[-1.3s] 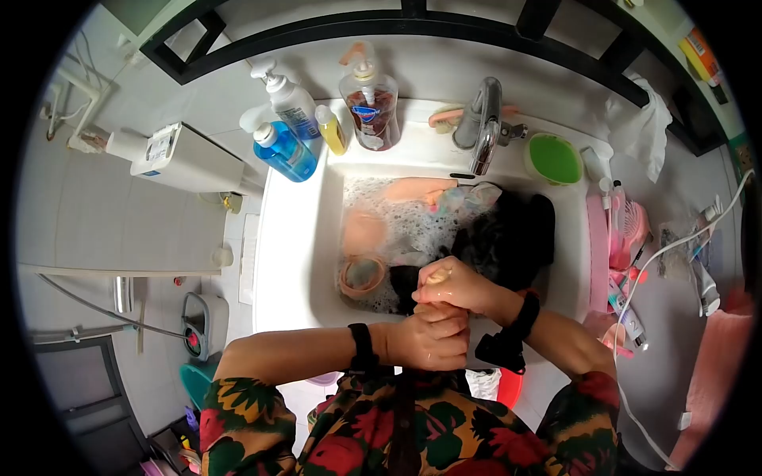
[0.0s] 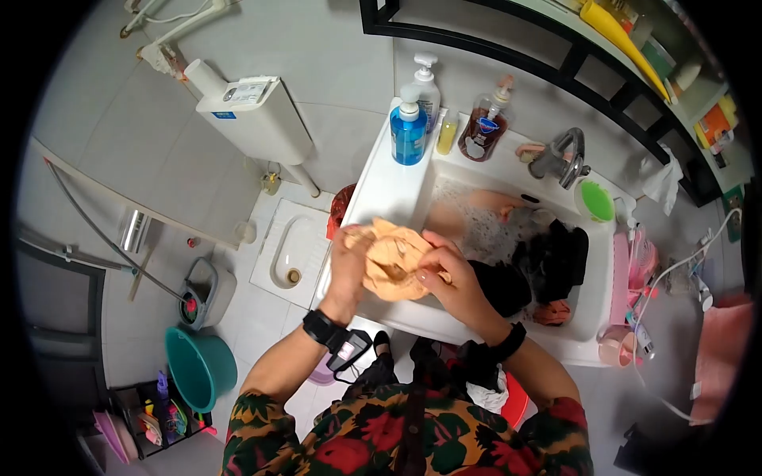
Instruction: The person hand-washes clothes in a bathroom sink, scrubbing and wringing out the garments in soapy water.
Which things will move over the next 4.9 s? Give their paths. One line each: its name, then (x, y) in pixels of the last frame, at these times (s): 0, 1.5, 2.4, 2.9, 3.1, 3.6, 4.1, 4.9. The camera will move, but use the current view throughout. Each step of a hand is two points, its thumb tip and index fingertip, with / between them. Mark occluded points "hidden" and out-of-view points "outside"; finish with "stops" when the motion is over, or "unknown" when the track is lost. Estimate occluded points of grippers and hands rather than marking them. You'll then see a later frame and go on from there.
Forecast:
tan-orange underwear: (394, 258) (385, 197) stops
pale pink garment: (491, 202) (491, 224) (546, 228) (528, 220) (523, 217) (552, 223) (553, 229) (579, 197)
peach underwear: (446, 220) (446, 220) (446, 220) (446, 220) (446, 220) (446, 220) (486, 203) (495, 212)
left hand: (370, 233)/(363, 227) (465, 241)/(465, 205) (522, 243)/(522, 206) (498, 260)/(504, 236) (498, 262)/(502, 243) (541, 240)/(542, 222) (503, 217)/(503, 211) (511, 195)/(509, 196)
right hand: (421, 279)/(425, 269) (515, 237)/(519, 235) (556, 255)/(565, 231) (516, 262)/(515, 239) (516, 253)/(511, 239) (547, 236)/(532, 231) (529, 248)/(557, 227) (503, 245)/(515, 214)

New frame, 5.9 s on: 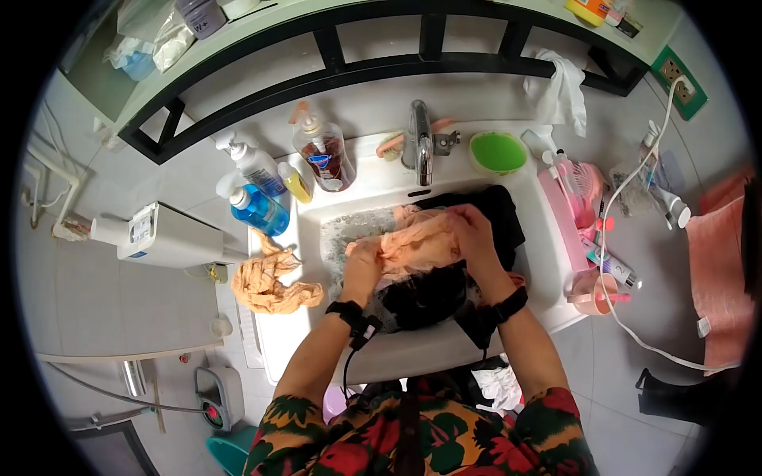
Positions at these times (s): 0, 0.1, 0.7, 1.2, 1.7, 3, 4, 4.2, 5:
peach underwear: (419, 245) (419, 242) (380, 240) (417, 249) (389, 250) (391, 251) (389, 228) (385, 221) (406, 250)
left hand: (382, 254)/(381, 246) (367, 244)/(368, 240) (338, 211)/(330, 202) (404, 236)/(402, 231) (363, 223)/(357, 222) (359, 228)/(353, 235) (352, 203)/(362, 206) (350, 200)/(363, 201) (416, 242)/(412, 244)
right hand: (451, 218)/(447, 214) (459, 206)/(455, 202) (419, 236)/(415, 231) (418, 234)/(414, 238) (408, 241)/(407, 240) (423, 241)/(423, 235) (432, 227)/(434, 224) (423, 250)/(421, 235) (422, 228)/(416, 219)

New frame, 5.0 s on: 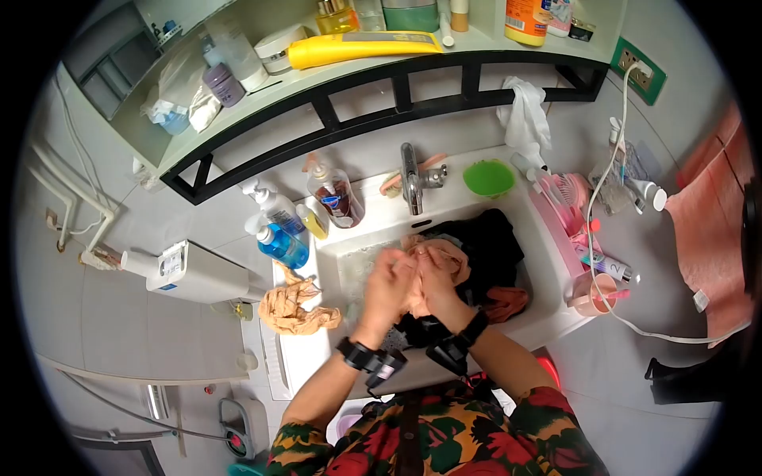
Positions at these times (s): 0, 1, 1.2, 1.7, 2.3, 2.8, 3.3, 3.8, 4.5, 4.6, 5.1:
peach underwear: (413, 276) (429, 276) (426, 285) (437, 297) (389, 283) (390, 286) (409, 288) (399, 297) (375, 263) (373, 266) (385, 268)
left hand: (411, 261)/(409, 264) (415, 294)/(415, 285) (441, 276)/(435, 271) (444, 271)/(429, 277) (367, 249)/(361, 255) (371, 272)/(369, 267) (420, 275)/(412, 275) (385, 265)/(382, 270) (383, 289)/(378, 281) (387, 290)/(382, 282) (377, 269)/(380, 259)
right hand: (420, 252)/(415, 245) (447, 250)/(440, 249) (438, 253)/(433, 259) (437, 269)/(425, 276) (401, 262)/(403, 260) (398, 266)/(402, 264) (416, 260)/(405, 261) (398, 276)/(390, 278) (400, 285)/(398, 277) (403, 286)/(398, 280) (377, 266)/(382, 262)

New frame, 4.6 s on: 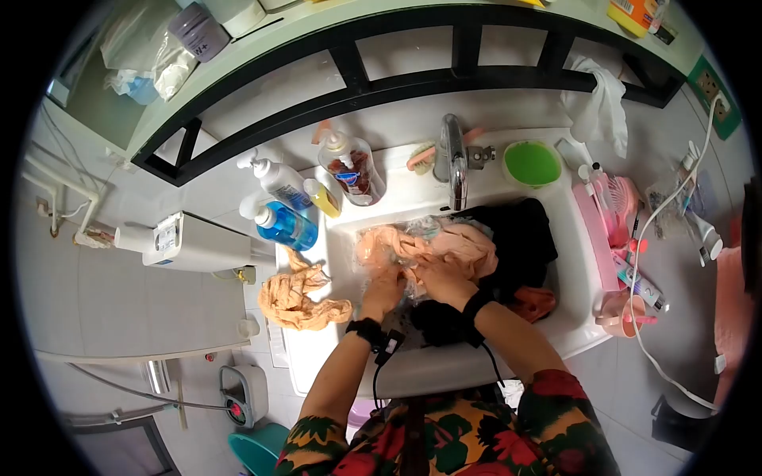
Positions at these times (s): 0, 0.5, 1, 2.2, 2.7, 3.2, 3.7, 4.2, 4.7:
peach underwear: (392, 250) (410, 265) (416, 273) (449, 266) (439, 267) (421, 267) (414, 252) (437, 278) (445, 276)
left hand: (405, 279)/(400, 268) (401, 266)/(405, 253) (397, 251)/(396, 247) (431, 267)/(440, 259) (361, 242)/(368, 240) (400, 235)/(411, 231) (349, 220)/(361, 211) (422, 272)/(398, 237) (393, 285)/(389, 276)
right hand: (424, 277)/(419, 268) (402, 265)/(408, 259) (437, 260)/(442, 247) (468, 256)/(455, 241) (509, 250)/(509, 245) (452, 282)/(457, 260) (456, 263)/(455, 254) (451, 249)/(432, 250) (511, 223)/(505, 227)

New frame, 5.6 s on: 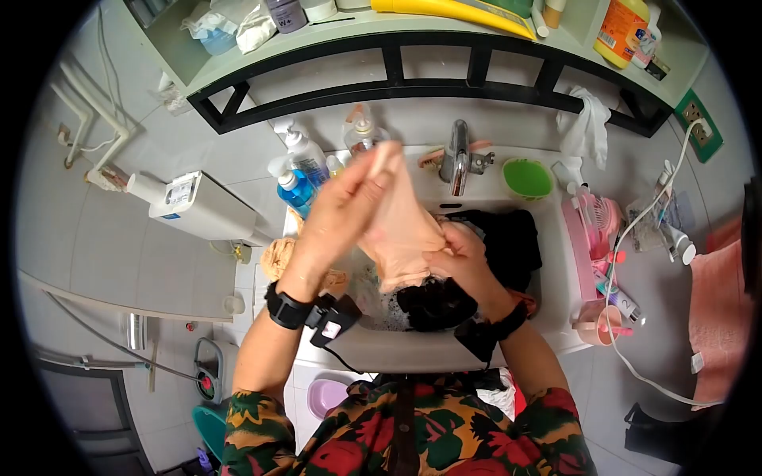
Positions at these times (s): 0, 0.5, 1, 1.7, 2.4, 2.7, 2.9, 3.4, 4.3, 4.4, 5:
peach underwear: (400, 228) (408, 259) (407, 248) (419, 253) (411, 249) (405, 249) (404, 251) (376, 248) (388, 298) (390, 297) (395, 293)
left hand: (389, 176)/(390, 151) (379, 235)/(363, 218) (384, 240)/(376, 233) (398, 247)/(407, 240) (426, 262)/(434, 257) (430, 273)/(423, 263) (427, 274)/(414, 274) (362, 240)/(367, 239) (379, 278)/(380, 261) (368, 271)/(372, 261) (337, 264)/(347, 265)
right hand: (424, 255)/(422, 239) (445, 259)/(454, 244) (447, 264)/(448, 258) (432, 252)/(431, 240) (413, 245)/(404, 223) (394, 253)/(396, 248) (396, 253)/(399, 248) (406, 259)/(407, 233) (403, 277)/(389, 278) (407, 277)/(392, 280) (445, 257)/(436, 252)

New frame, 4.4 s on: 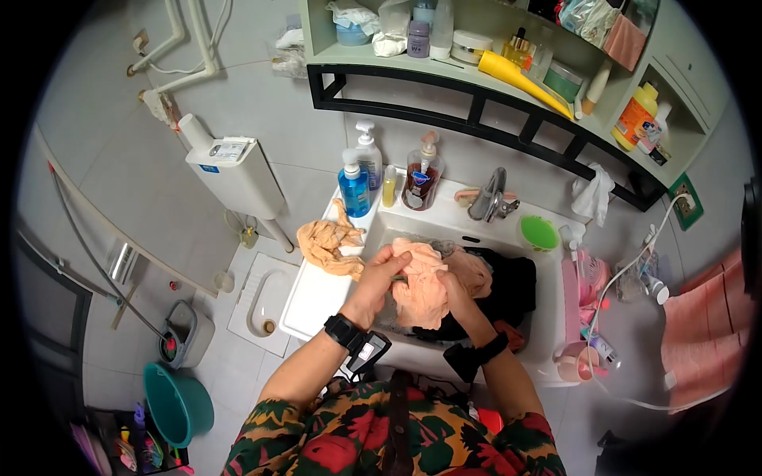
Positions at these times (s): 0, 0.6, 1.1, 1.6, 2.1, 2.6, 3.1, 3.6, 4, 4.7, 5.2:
peach underwear: (420, 284) (426, 282) (438, 290) (428, 294) (428, 280) (431, 292) (417, 288) (426, 275) (419, 289) (419, 292) (426, 274)
left hand: (412, 255)/(414, 251) (394, 239)/(399, 244) (403, 254)/(398, 250) (424, 278)/(425, 267) (429, 258)/(424, 245) (435, 268)/(431, 261) (412, 270)/(407, 258) (413, 257)/(411, 258) (429, 251)/(424, 251) (415, 247)/(410, 253) (421, 254)/(416, 262)
right hand: (440, 271)/(423, 273) (469, 265)/(462, 262) (484, 269)/(481, 257) (449, 289)/(451, 284) (447, 253)/(445, 247) (438, 261)/(427, 265) (421, 266)/(425, 254) (444, 254)/(440, 250) (431, 262)/(421, 264) (429, 264)/(424, 267) (452, 242)/(450, 244)

